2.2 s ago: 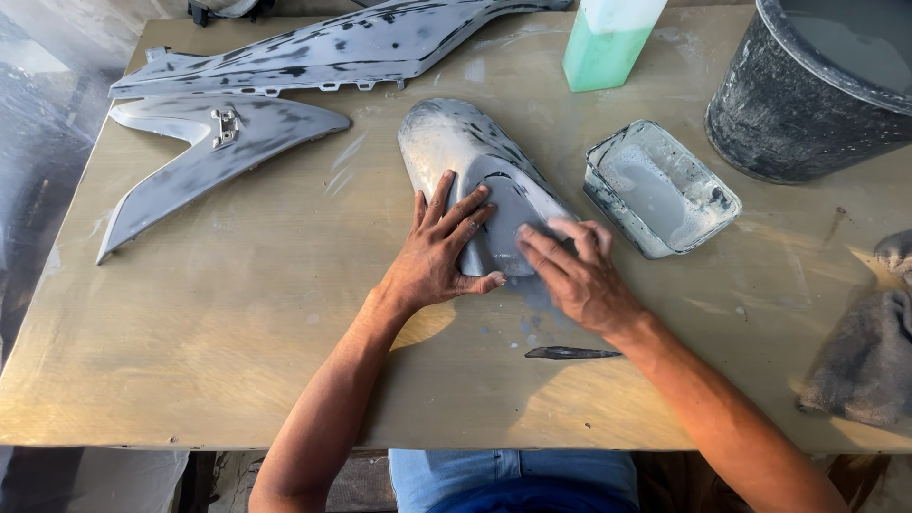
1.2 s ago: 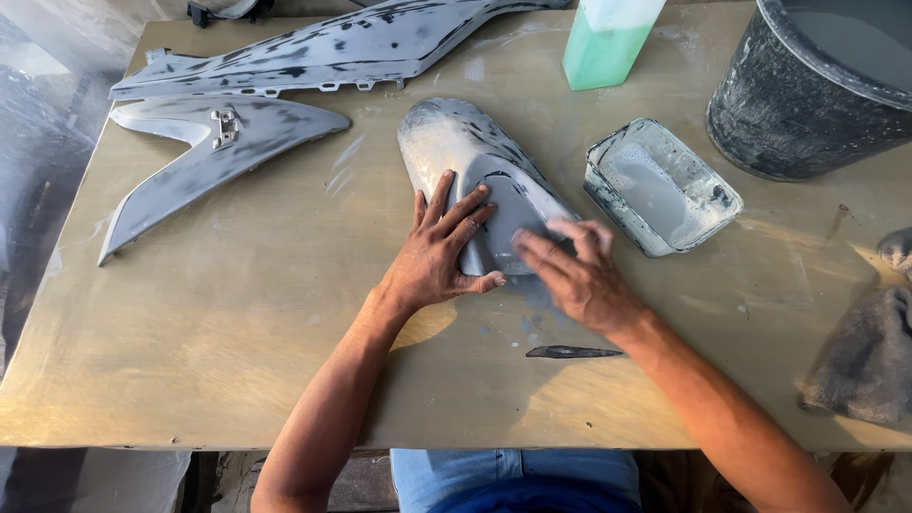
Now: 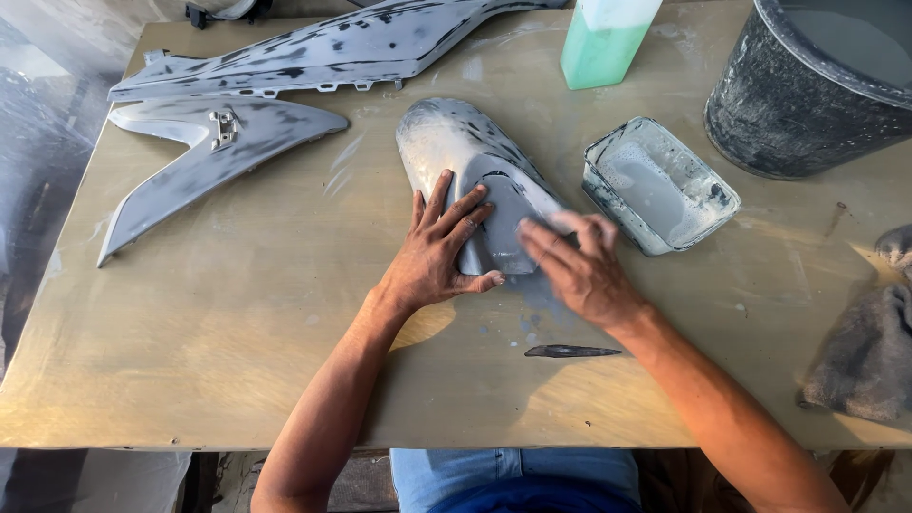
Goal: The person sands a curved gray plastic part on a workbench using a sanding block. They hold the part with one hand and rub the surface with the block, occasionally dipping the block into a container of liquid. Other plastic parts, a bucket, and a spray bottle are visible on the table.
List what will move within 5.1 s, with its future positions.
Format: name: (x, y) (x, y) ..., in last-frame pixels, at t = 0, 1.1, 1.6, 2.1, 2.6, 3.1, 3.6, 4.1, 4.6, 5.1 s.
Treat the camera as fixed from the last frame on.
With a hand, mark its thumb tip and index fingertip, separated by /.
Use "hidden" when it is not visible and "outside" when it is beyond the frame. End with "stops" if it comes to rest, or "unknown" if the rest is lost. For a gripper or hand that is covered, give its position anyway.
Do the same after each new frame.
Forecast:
small gray sanding block: (530, 227) (512, 251) (535, 226) (526, 233) (512, 252) (525, 230) (527, 230) (516, 255) (543, 252) (529, 258)
right hand: (535, 252)/(522, 237) (526, 265)/(515, 254) (535, 255)/(522, 241) (530, 259)/(519, 245) (521, 268)/(512, 255) (525, 260)/(513, 246) (531, 256)/(518, 240) (526, 269)/(519, 257) (535, 258)/(547, 259) (530, 258)/(531, 240)

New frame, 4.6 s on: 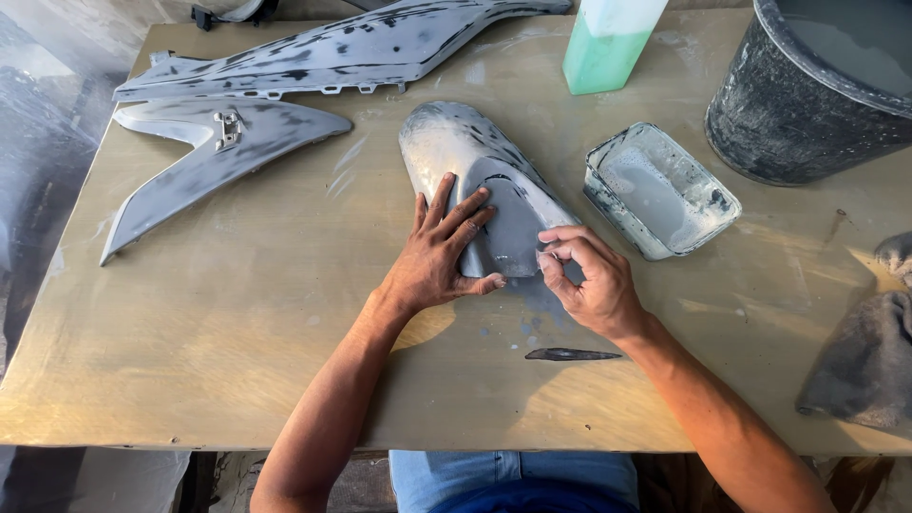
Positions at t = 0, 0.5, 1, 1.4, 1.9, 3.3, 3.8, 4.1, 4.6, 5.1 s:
small gray sanding block: (544, 252) (530, 259) (533, 249) (521, 240) (521, 265) (534, 246) (535, 239) (532, 242) stops
left hand: (505, 284)/(493, 210) (504, 284)/(492, 210) (504, 283)/(493, 208) (504, 283)/(492, 210) (506, 284)/(494, 210) (495, 284)/(500, 217) (489, 257)/(489, 192) (490, 256)/(481, 182) (487, 236)/(493, 197) (486, 236)/(491, 195)
right hand: (536, 258)/(549, 260) (531, 258)/(533, 241) (540, 255)/(542, 232) (522, 269)/(514, 239) (527, 282)/(516, 267) (535, 266)/(524, 253) (535, 261)/(523, 248) stops

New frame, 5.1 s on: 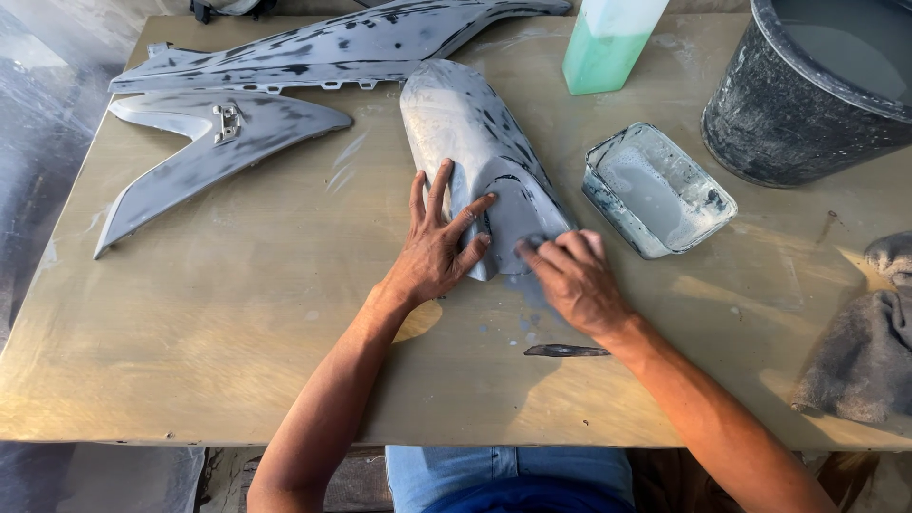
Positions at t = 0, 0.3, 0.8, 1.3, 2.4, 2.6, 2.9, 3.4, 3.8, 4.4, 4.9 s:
left hand: (488, 236)/(493, 195) (487, 236)/(492, 195) (487, 235)/(493, 194) (486, 236)/(492, 195) (491, 248)/(470, 170) (486, 243)/(469, 170) (483, 174)/(483, 137) (490, 158)/(492, 139) (496, 171)/(492, 137) (505, 194)/(490, 136) (488, 179)/(489, 134)
right hand: (535, 258)/(520, 248) (537, 255)/(519, 244) (533, 263)/(513, 253) (532, 263)/(515, 254) (532, 267)/(517, 254) (532, 260)/(518, 247) (528, 272)/(515, 259) (511, 298)/(515, 247) (503, 301)/(515, 239) (507, 303)/(516, 246) (503, 293)/(514, 236)

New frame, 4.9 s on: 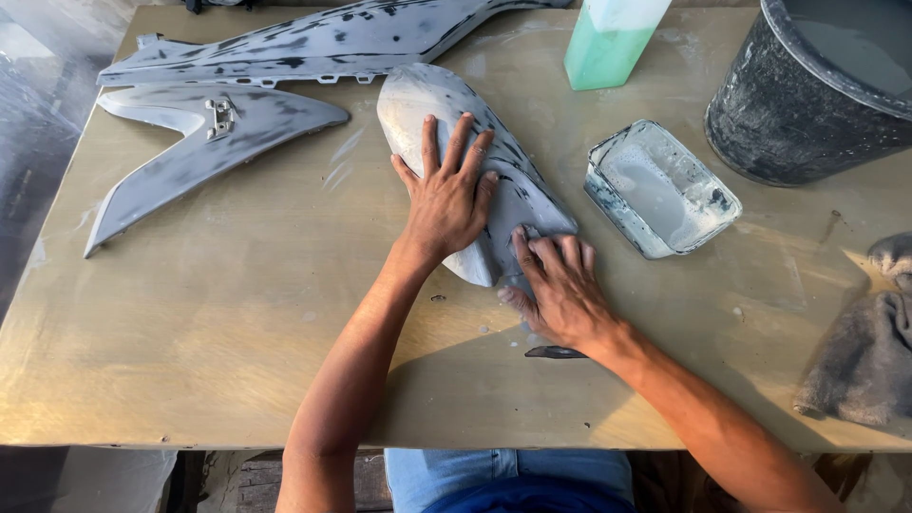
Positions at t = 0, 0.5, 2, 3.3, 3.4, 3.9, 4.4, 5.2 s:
small gray sanding block: (526, 234) (527, 244) (540, 223) (519, 242) (514, 232) (515, 233) (515, 231) (516, 213)
left hand: (488, 179)/(490, 134) (480, 189)/(484, 133) (477, 192)/(454, 133) (470, 149)/(466, 138) (473, 149)/(468, 136) (472, 148)/(478, 127) stops
right hand: (502, 296)/(514, 237) (500, 306)/(514, 246) (513, 294)/(520, 232) (511, 307)/(502, 250) (506, 303)/(497, 245) (500, 306)/(497, 248) (502, 303)/(497, 246) (496, 281)/(498, 224)

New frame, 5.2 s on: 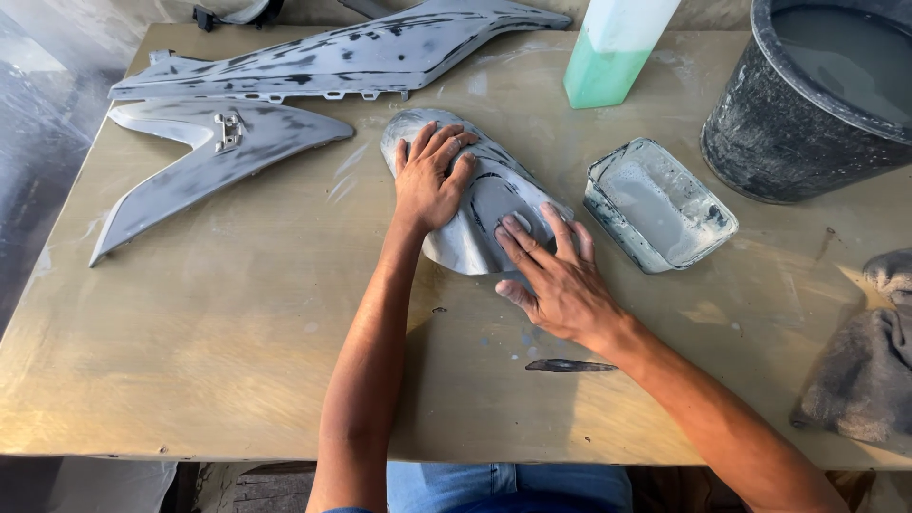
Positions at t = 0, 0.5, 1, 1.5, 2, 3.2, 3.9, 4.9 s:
small gray sanding block: (517, 224) (527, 217) (527, 220) (530, 219) (529, 219) (540, 237) hidden hidden
right hand: (497, 291)/(500, 234) (500, 282)/(506, 225) (498, 290)/(510, 229) (498, 291)/(510, 229) (496, 289)/(510, 228) (507, 305)/(517, 242) (477, 285)/(483, 211) (500, 307)/(501, 233)

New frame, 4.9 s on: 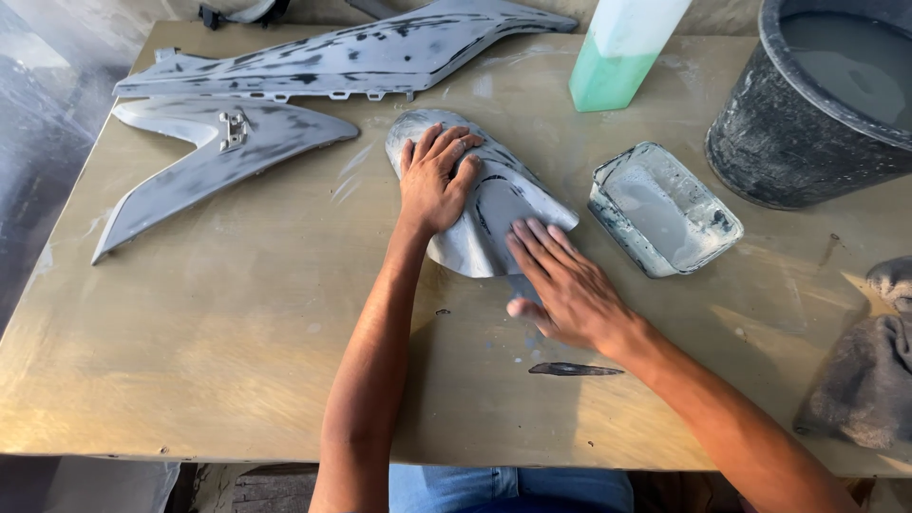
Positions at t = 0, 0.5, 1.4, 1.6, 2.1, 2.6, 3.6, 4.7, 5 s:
right hand: (504, 308)/(505, 234) (520, 327)/(516, 250) (514, 335)/(510, 254) (518, 318)/(519, 244) (520, 325)/(506, 260) (536, 319)/(517, 265) (551, 316)/(529, 266) (523, 314)/(505, 261) (542, 313)/(524, 262)

